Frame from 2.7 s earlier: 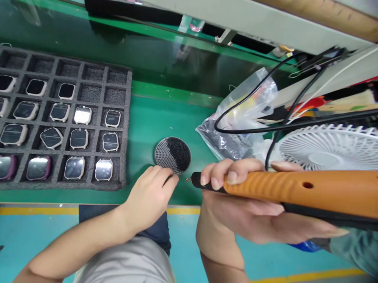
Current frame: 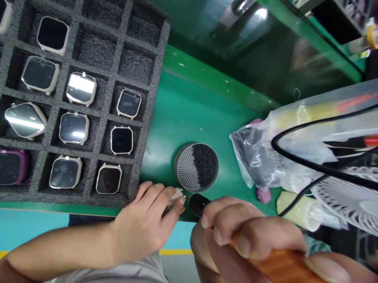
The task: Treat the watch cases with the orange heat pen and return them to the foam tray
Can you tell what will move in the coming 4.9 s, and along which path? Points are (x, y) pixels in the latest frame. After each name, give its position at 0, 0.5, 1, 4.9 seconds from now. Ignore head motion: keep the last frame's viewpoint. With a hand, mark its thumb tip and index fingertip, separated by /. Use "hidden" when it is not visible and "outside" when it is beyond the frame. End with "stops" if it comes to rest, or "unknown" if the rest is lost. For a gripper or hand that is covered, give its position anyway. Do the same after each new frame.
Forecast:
orange electric pen tool: (278, 265) (310, 278) outside hidden
beige smartwatch case: (174, 199) (174, 199) (174, 200) (96, 51)
left hand: (174, 209)/(182, 200) (172, 206)/(182, 199) (171, 214)/(182, 202) (71, 56)/(95, 56)

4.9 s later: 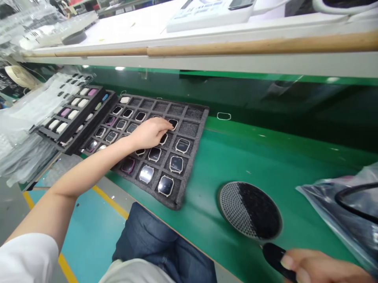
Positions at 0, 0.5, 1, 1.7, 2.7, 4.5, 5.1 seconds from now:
beige smartwatch case: (125, 100) (137, 106) (151, 114) (217, 232) (220, 234) hidden hidden
left hand: (164, 127)/(172, 127) (138, 100)/(135, 94) (154, 120)/(147, 110) (214, 244)/(226, 237) (213, 240)/(227, 238) (252, 235)/(260, 240) (245, 233)/(257, 238)

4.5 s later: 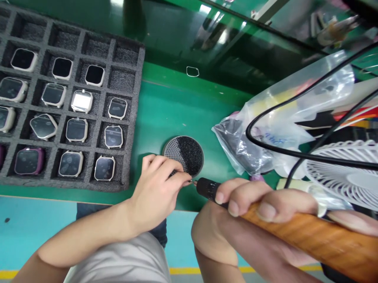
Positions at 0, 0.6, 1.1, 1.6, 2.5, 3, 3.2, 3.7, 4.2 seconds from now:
orange electric pen tool: (304, 234) (307, 233) (308, 233) (309, 232) (304, 233) (306, 235) (306, 236) (305, 233) (278, 246)
left hand: (186, 177)/(191, 178) (181, 178)/(189, 177) (186, 180)/(191, 179) (184, 181)/(192, 180) (171, 176)/(186, 166) (186, 177)/(188, 178) (187, 176)/(187, 179) (187, 178)/(187, 177) (161, 196)/(172, 189)

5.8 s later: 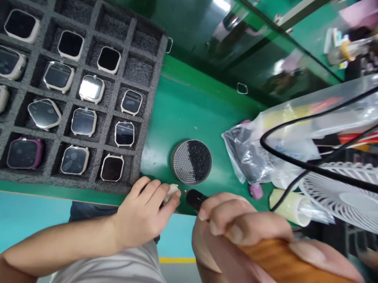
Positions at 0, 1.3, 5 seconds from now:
orange electric pen tool: (278, 258) (281, 252) (241, 228)
right hand: (289, 282)/(281, 244) outside/(290, 245) (273, 223)/(219, 229)

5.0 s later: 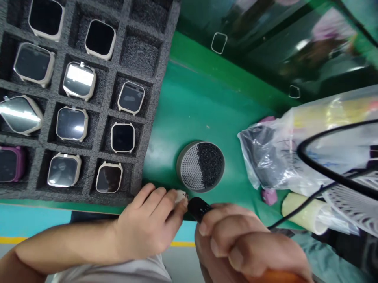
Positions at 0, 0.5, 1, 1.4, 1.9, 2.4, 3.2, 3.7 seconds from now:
orange electric pen tool: (269, 274) outside (320, 269) (323, 273) outside outside outside hidden
beige smartwatch case: (179, 197) (178, 199) (179, 197) (179, 199) (179, 199) (179, 199) (179, 198) (184, 209)
left hand: (177, 209)/(184, 202) (173, 209)/(181, 200) (175, 208)/(183, 201) (178, 209)/(184, 200) (178, 209)/(185, 202) (177, 210)/(186, 202) (176, 210)/(186, 203) (180, 207)/(184, 193)

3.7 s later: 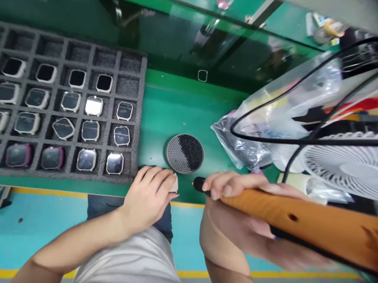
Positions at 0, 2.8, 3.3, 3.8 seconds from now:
orange electric pen tool: (295, 219) hidden hidden (218, 142)
beige smartwatch case: (173, 184) outside stops
left hand: (175, 189)/(175, 176) (66, 199)/(71, 201) (57, 192)/(65, 192) outside

